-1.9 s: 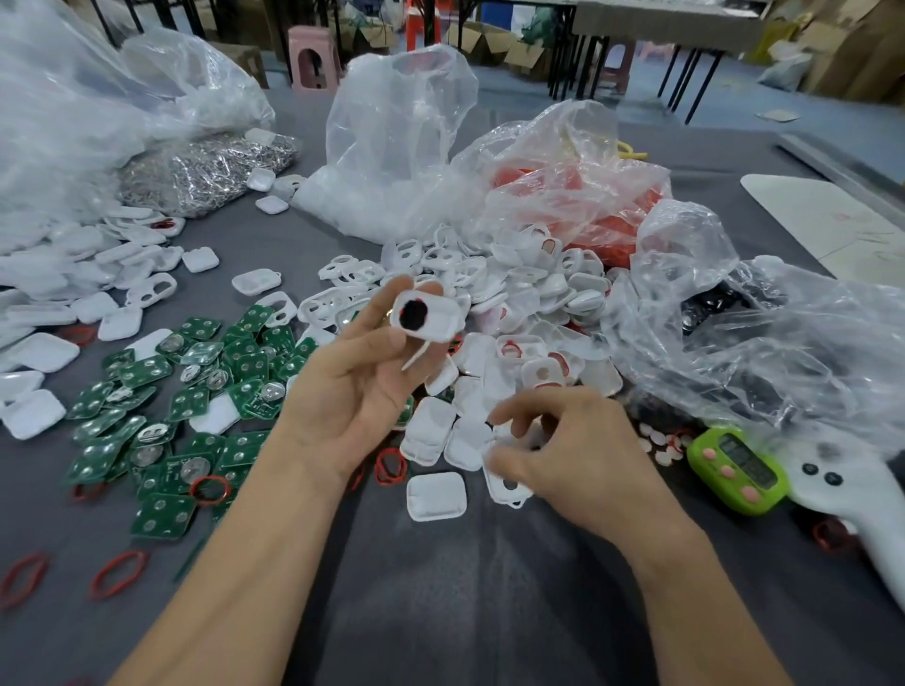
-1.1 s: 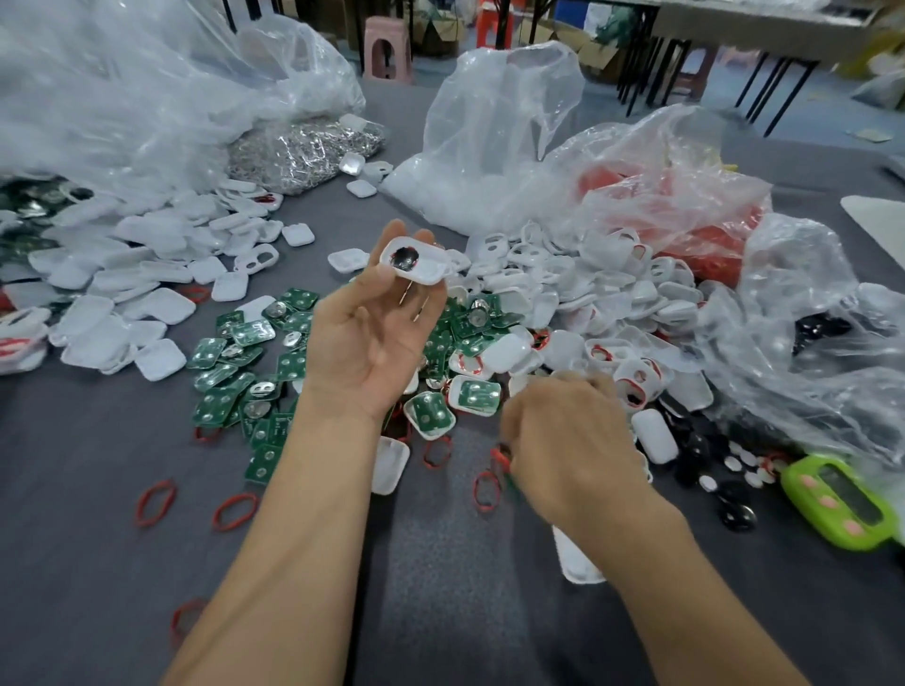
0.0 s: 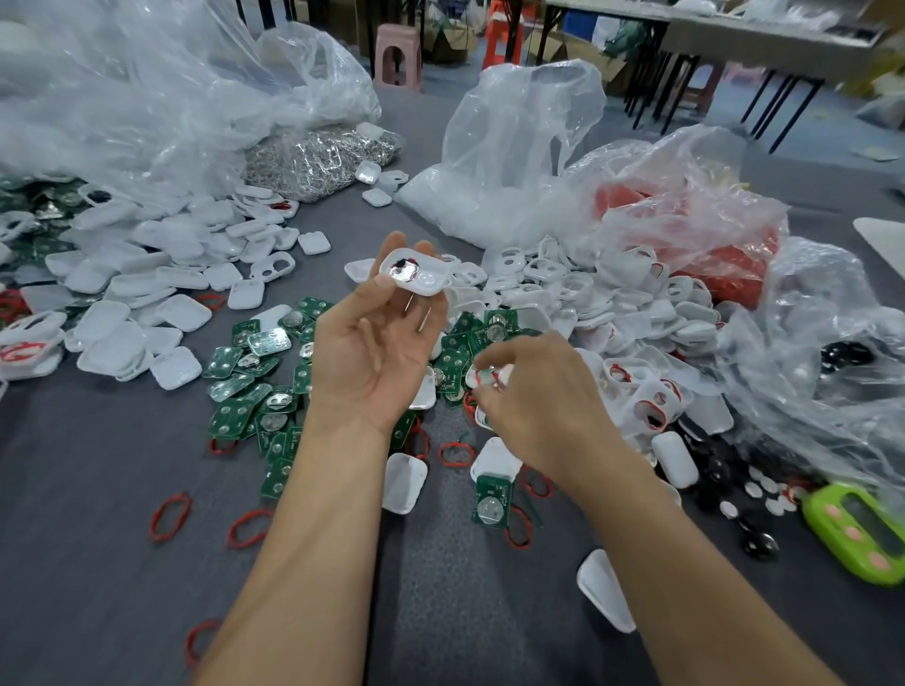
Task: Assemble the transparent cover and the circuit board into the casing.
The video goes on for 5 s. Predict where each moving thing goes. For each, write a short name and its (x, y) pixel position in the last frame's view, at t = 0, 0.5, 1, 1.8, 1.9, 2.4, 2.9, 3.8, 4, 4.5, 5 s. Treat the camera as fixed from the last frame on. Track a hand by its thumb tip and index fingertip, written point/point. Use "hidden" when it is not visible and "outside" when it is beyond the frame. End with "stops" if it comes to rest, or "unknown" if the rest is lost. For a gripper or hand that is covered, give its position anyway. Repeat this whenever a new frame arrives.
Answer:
white casing with black button: (416, 272) (434, 278) (461, 284) (485, 304) (487, 306) (483, 305) (499, 310) (496, 307) (500, 309) (510, 311) (558, 333)
transparent cover: hidden hidden hidden hidden hidden hidden hidden hidden hidden (635, 367) (661, 326)
left hand: (400, 279)/(411, 241) (419, 285)/(434, 251) (457, 294)/(464, 253) (467, 309)/(489, 270) (466, 310)/(489, 270) (463, 309)/(487, 272) (481, 314)/(506, 276) (476, 310)/(500, 271) (481, 311)/(503, 272) (492, 312)/(513, 274) (545, 353)/(555, 301)
right hand: (480, 381)/(470, 355) (524, 372)/(495, 379) (508, 388)/(485, 373) (657, 358)/(677, 328) (605, 370)/(611, 358) (591, 307)/(590, 306) (614, 320)/(596, 309) (588, 345)/(609, 352) (610, 357)/(601, 348) (611, 373)/(602, 353) (678, 328)/(690, 335)

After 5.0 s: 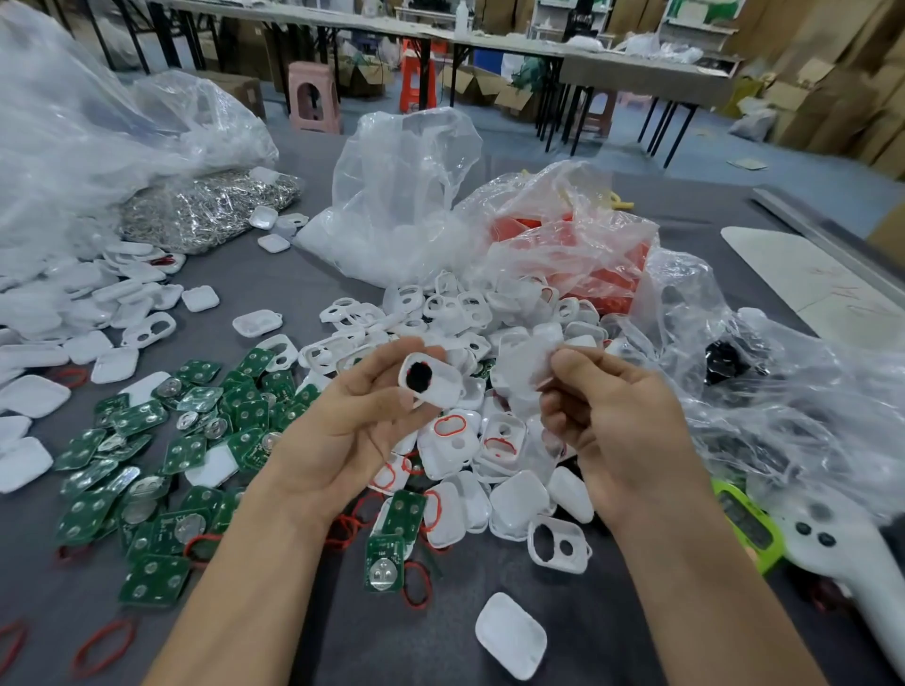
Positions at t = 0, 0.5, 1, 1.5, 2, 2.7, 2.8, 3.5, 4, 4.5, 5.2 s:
white casing with black button: (430, 380) (464, 391) (473, 391) (497, 391) (487, 412) (476, 393) (454, 378) (279, 322) (310, 330) (429, 382) (480, 432)
transparent cover: (526, 362) (474, 381) (474, 388) (497, 391) (487, 412) (476, 393) (454, 378) (279, 322) (310, 330) (429, 382) (475, 428)
green circuit board with coin cell: hidden hidden hidden hidden hidden hidden hidden hidden (369, 468) (495, 418) (498, 421)
left hand: (417, 403)/(426, 348) (468, 435)/(469, 361) (478, 435)/(479, 366) (477, 407)/(487, 368) (477, 407)/(497, 388) (473, 407)/(487, 369) (447, 393)/(466, 360) (262, 332)/(297, 301) (300, 341)/(329, 313) (420, 393)/(445, 359) (486, 454)/(504, 395)
right hand: (545, 361)/(547, 371) (501, 368)/(492, 375) (488, 369)/(501, 398) (512, 373)/(505, 381) (496, 403)/(495, 409) (508, 365)/(480, 417) (519, 364)/(490, 424) (292, 498)/(283, 487) (394, 467)/(372, 453) (507, 420)/(505, 415) (513, 418)/(517, 419)

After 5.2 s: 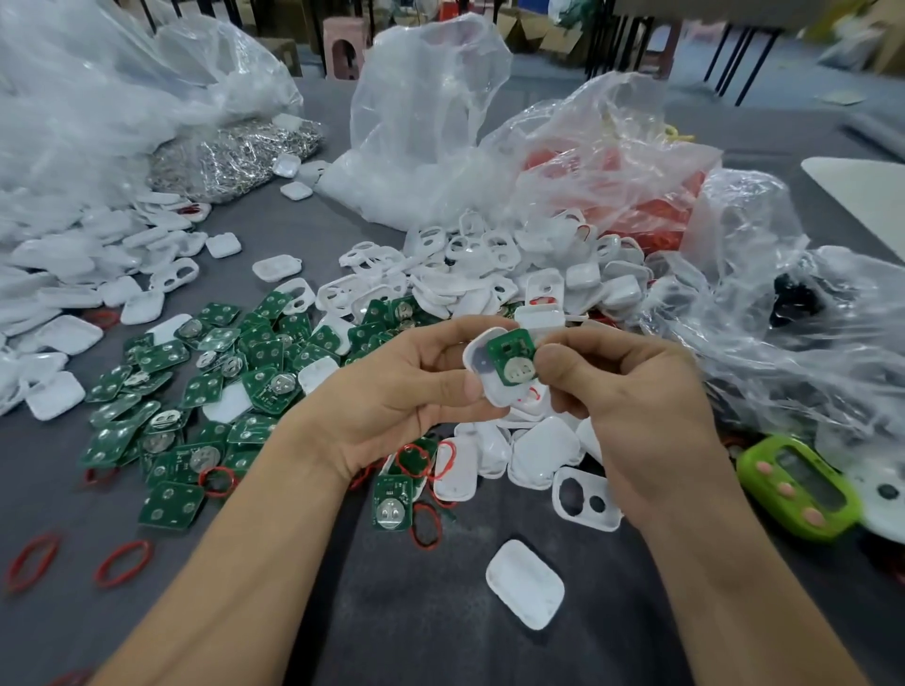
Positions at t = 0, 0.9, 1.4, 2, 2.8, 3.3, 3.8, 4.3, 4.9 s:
green circuit board with coin cell: (512, 356) (500, 364) (496, 367) (507, 362) (497, 371) (497, 373) (498, 368) (497, 365) (497, 374)
right hand: (529, 354)/(533, 353) (522, 361)/(529, 364) (512, 388)/(505, 360) (510, 389)/(515, 357) (510, 391)/(509, 366) (509, 391)/(505, 371) (502, 394)/(503, 359) (497, 391)/(506, 365) (495, 399)/(499, 374)

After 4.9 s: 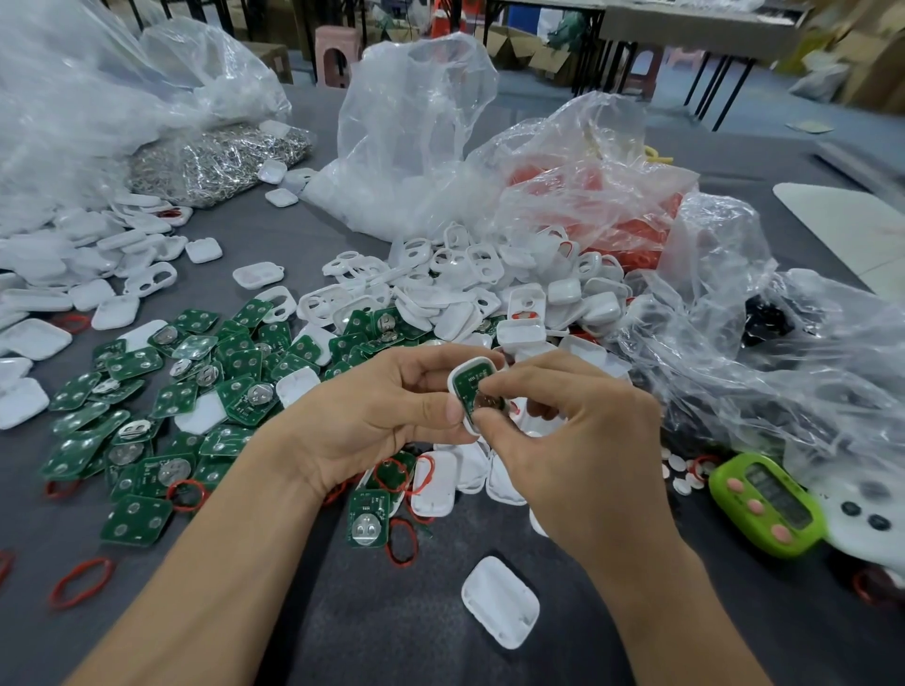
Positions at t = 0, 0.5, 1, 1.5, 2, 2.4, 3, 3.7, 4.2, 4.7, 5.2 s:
white casing with black button: (475, 393) (488, 419) (505, 442) (505, 419) (507, 422) (506, 408) (492, 382) (495, 383) (503, 383) (501, 384) (509, 392)
green circuit board with coin cell: (477, 389) (486, 418) (503, 439) (504, 418) (507, 422) (506, 406) (491, 382) (495, 380) (500, 380) (498, 381) (506, 389)
left hand: (473, 411)/(502, 362) (483, 432)/(514, 388) (492, 440)/(542, 415) (490, 425)/(528, 393) (505, 427)/(535, 397) (489, 419)/(529, 391) (483, 400)/(511, 364) (490, 403)/(509, 359) (503, 417)/(521, 349) (495, 418)/(521, 353) (488, 386)/(514, 360)
right hand: (474, 414)/(479, 389) (489, 427)/(511, 368) (500, 454)/(490, 393) (495, 420)/(489, 373) (509, 406)/(501, 363) (506, 395)/(498, 364) (504, 384)/(508, 358) (505, 373)/(507, 356) (510, 368)/(522, 357) (510, 372)/(522, 362) (510, 378)/(516, 387)

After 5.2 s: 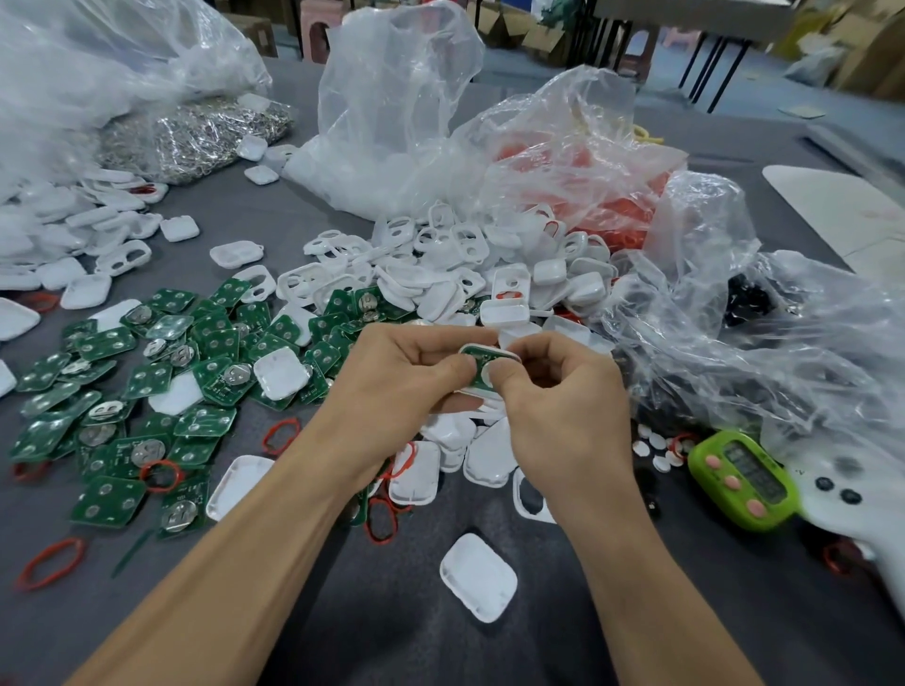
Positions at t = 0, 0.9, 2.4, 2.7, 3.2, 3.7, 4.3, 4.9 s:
white casing with black button: (489, 371) (482, 374) (475, 364) (478, 366) (478, 365) (485, 358) (481, 352) (497, 334)
left hand: (469, 365)/(495, 339) (464, 366)/(489, 343) (460, 404)/(485, 341) (463, 406)/(488, 344) (466, 407)/(489, 342) (472, 399)/(492, 337) (455, 335)/(461, 355) (482, 349)/(479, 310)
right hand: (491, 357)/(496, 365) (474, 367)/(488, 364) (479, 376)/(485, 345) (484, 375)/(488, 350) (484, 373)/(490, 346) (489, 363)/(488, 340) (476, 370)/(477, 344) (499, 351)/(493, 334)

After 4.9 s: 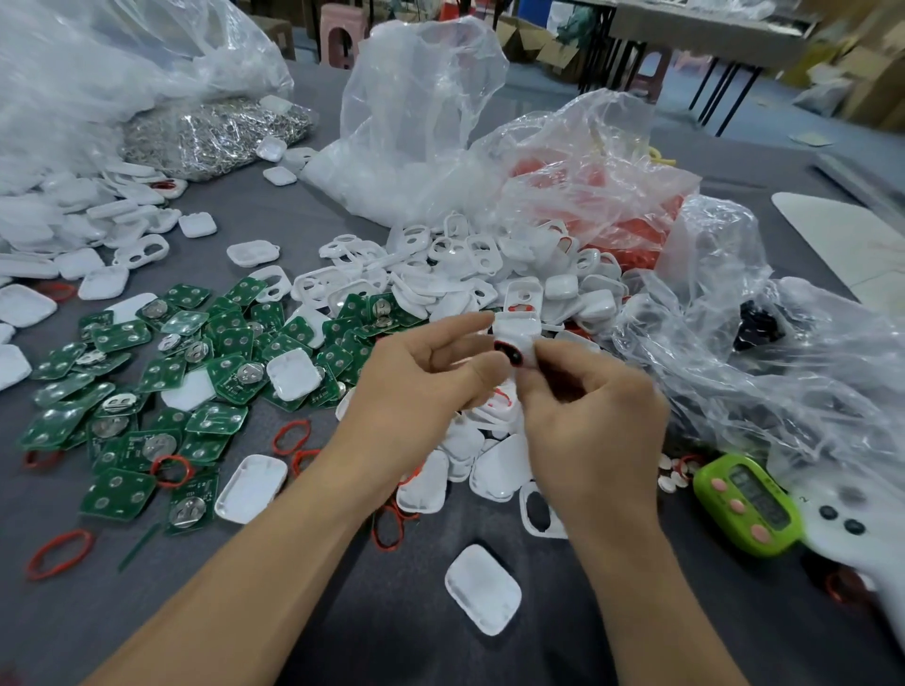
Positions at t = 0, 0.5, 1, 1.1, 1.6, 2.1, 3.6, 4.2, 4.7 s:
white casing with black button: (512, 347) (485, 356) (494, 369) (493, 369) (495, 370) (492, 366) (459, 348) (475, 365) (480, 380)
green circuit board with coin cell: hidden (484, 353) (492, 365) (491, 364) (494, 367) (492, 363) (459, 345) (475, 361) (480, 377)
white back cover: hidden hidden hidden hidden hidden hidden (571, 383) (530, 350) (518, 377)
left hand: (496, 361)/(495, 323) (482, 356)/(510, 322) (486, 364)/(519, 335) (487, 364)/(518, 334) (489, 366)/(518, 336) (485, 361)/(517, 331) (447, 342)/(489, 309) (461, 359)/(498, 330) (472, 375)/(507, 341)
right hand: (513, 363)/(509, 347) (492, 370)/(487, 346) (493, 380)/(491, 357) (491, 389)/(490, 356) (491, 388)/(490, 357) (514, 363)/(512, 339) (576, 367)/(576, 354) (550, 381)/(553, 354) (515, 422)/(513, 358)

